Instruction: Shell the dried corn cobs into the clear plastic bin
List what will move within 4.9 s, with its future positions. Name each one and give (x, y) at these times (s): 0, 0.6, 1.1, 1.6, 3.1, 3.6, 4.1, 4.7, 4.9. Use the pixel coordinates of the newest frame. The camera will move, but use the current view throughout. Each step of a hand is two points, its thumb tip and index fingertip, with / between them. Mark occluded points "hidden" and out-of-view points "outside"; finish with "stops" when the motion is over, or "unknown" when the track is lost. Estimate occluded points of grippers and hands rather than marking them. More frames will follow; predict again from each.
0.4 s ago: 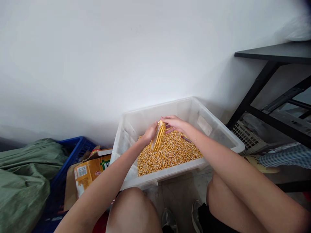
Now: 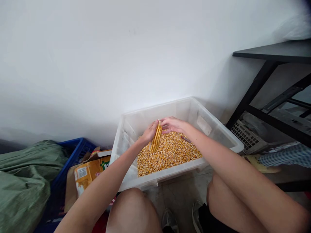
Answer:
dried yellow corn cob: (157, 137) (158, 137) (158, 137) (160, 137) (155, 127) (158, 127) (160, 130) (161, 134) (161, 134)
right hand: (159, 126)/(158, 124) (157, 129)/(158, 123) (158, 129)/(158, 124) (159, 128)/(159, 122) (178, 132)/(177, 134) (169, 117)/(168, 119) (163, 116)/(161, 121) stops

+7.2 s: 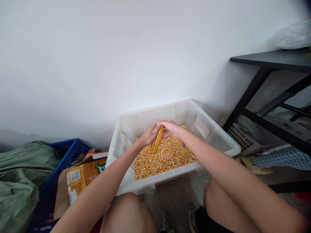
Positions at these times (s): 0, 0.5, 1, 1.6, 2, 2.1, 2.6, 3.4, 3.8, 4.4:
dried yellow corn cob: (157, 138) (158, 139) (158, 139) (159, 139) (159, 140) (159, 141) (161, 140) (161, 138) (161, 138) (166, 126)
left hand: (161, 125)/(164, 128) (160, 125)/(165, 127) (162, 124)/(164, 129) (160, 124)/(162, 131) (161, 126)/(163, 132) (162, 127)/(163, 133) (160, 127)/(163, 132) (160, 130)/(161, 130) (155, 131)/(155, 131) (167, 128)/(165, 132)

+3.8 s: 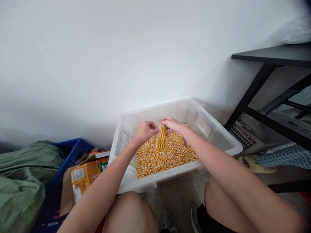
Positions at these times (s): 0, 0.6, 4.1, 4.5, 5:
dried yellow corn cob: (161, 137) (167, 125) (163, 126) (164, 125) (164, 127)
left hand: (156, 130)/(156, 130) (168, 127)/(166, 131) (166, 125)/(160, 132) (165, 124)/(162, 130) (157, 120)/(159, 127)

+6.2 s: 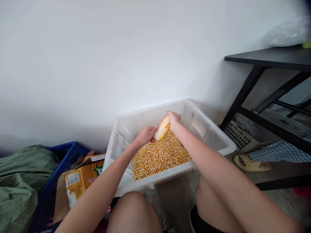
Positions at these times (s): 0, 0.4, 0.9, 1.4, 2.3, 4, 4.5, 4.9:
dried yellow corn cob: (163, 127) (162, 125) (159, 132) (160, 134) (157, 135) (156, 133) (155, 134) (155, 137)
left hand: (159, 127)/(157, 136) (164, 128)/(161, 126) (164, 129)/(160, 133) (162, 128)/(160, 134) (161, 125)/(160, 129) (155, 124)/(159, 127) (158, 123)/(161, 131) unknown
right hand: (167, 112)/(168, 114) (165, 112)/(167, 114) (159, 116)/(160, 119) (159, 118)/(160, 119) (157, 120)/(157, 120) (166, 119)/(162, 114) (165, 116)/(162, 113) unknown

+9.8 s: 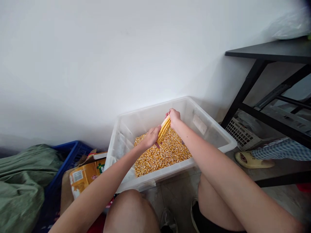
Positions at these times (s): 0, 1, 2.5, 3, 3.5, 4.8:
left hand: (162, 126)/(166, 131) (161, 124)/(158, 137) (161, 122)/(162, 134) (159, 124)/(159, 130) (160, 123)/(160, 134) (163, 124)/(161, 135)

